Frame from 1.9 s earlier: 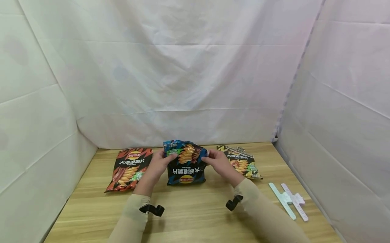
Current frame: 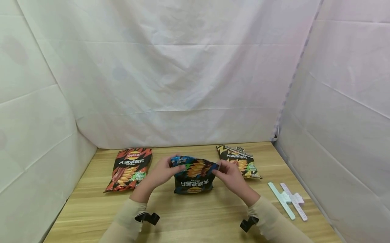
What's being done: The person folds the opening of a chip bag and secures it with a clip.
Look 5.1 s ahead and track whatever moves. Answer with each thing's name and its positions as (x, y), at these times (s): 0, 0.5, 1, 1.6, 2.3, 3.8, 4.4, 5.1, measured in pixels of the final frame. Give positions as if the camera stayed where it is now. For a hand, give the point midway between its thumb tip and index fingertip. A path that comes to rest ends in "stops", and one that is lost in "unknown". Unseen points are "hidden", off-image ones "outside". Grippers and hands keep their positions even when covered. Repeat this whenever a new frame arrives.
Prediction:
left hand: (187, 163) (190, 162) (195, 162) (200, 164) (201, 164) (199, 164) (201, 166) (199, 168)

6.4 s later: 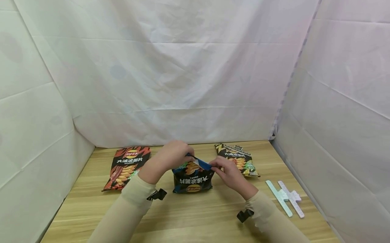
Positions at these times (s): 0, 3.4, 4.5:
mint green bag clip: (280, 197) (274, 197) (274, 192)
right hand: (210, 170) (279, 195) (277, 188)

